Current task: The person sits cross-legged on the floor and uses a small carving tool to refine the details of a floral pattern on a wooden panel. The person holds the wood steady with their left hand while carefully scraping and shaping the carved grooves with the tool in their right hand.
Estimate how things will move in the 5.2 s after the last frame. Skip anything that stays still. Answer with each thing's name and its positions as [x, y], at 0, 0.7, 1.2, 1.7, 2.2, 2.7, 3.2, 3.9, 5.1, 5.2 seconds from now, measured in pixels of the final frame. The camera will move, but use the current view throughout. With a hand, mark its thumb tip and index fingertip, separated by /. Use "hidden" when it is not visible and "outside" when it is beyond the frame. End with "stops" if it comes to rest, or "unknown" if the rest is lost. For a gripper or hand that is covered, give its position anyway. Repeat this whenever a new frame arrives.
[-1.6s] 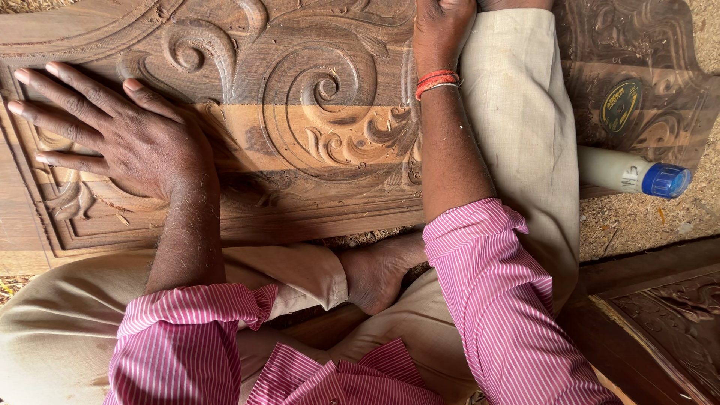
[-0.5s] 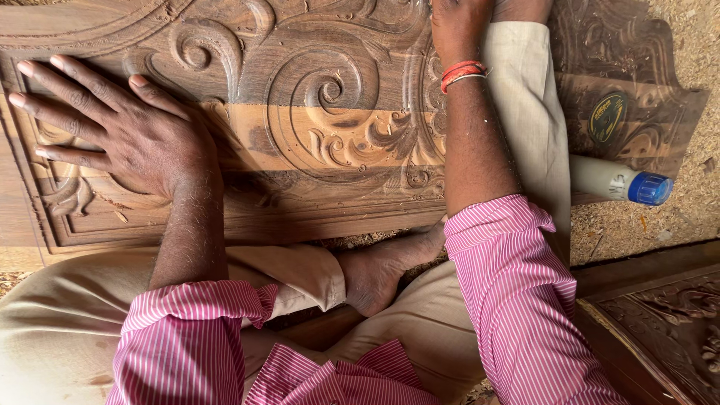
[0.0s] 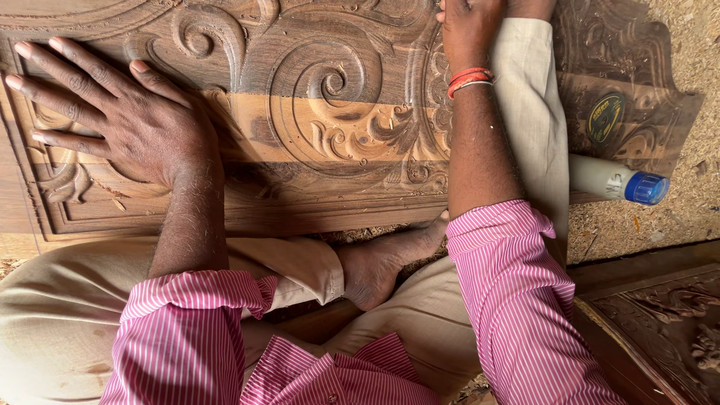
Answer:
small dark metal carving tool: hidden [448, 35] [443, 34] [448, 28] [451, 23] [451, 20] [450, 27] [433, 48] stops
left hand: [126, 56]/[47, 42] [125, 53]/[50, 41] [126, 55]/[51, 40] [127, 55]/[53, 42] [126, 53]/[51, 40] [128, 56]/[53, 43] [127, 56]/[54, 43] [120, 56]/[46, 44] [113, 65]/[47, 49] [114, 65]/[46, 50]
right hand: outside [448, 31]/[439, 28] [442, 28]/[433, 28] [449, 24]/[440, 21] [450, 22]/[444, 16] [449, 20]/[444, 12] [449, 25]/[442, 17] [432, 47]/[426, 41] [425, 43]/[418, 39] [425, 48]/[416, 47]

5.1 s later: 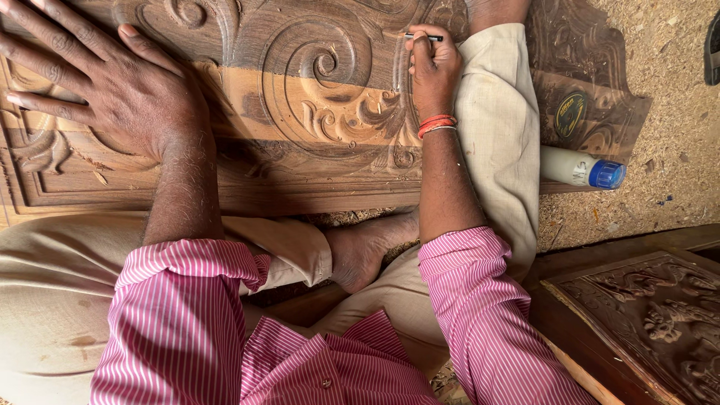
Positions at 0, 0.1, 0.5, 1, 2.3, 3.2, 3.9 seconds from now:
small dark metal carving tool: [421, 37] [421, 41] [416, 61] [413, 75] [408, 110] [502, 179] [387, 138]
left hand: [114, 19]/outside [114, 20]/[36, 0] [111, 22]/[34, 2] [108, 22]/[37, 0] [116, 18]/outside [378, 178]/[366, 138] [335, 210]/[345, 166]
right hand: [420, 35]/[413, 31] [418, 39]/[410, 38] [412, 57]/[406, 57] [410, 71]/[404, 72] [414, 107]/[401, 100] [536, 175]/[521, 164] [379, 137]/[379, 130]

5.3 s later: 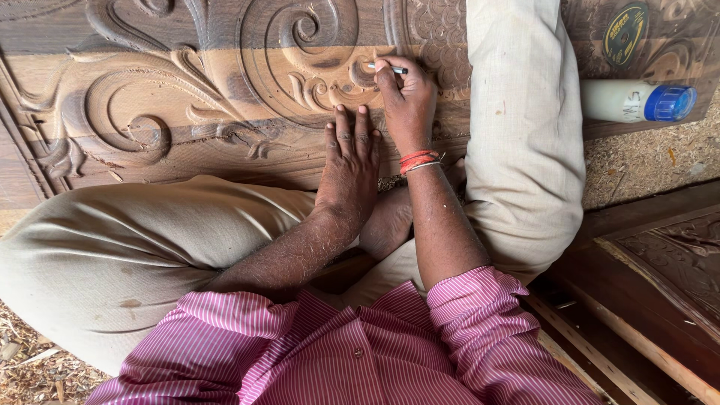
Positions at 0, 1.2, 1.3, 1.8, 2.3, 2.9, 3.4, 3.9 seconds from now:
small dark metal carving tool: [387, 68] [403, 68] [405, 68] [406, 52] [407, 53] [415, 50] [403, 52] [401, 55]
right hand: [379, 66]/[379, 62] [396, 63]/[395, 63] [399, 63]/[397, 61] [399, 49]/[397, 48] [400, 49]/[398, 51] [407, 46]/[403, 46] [395, 49]/[393, 50] [394, 50]/[393, 55]

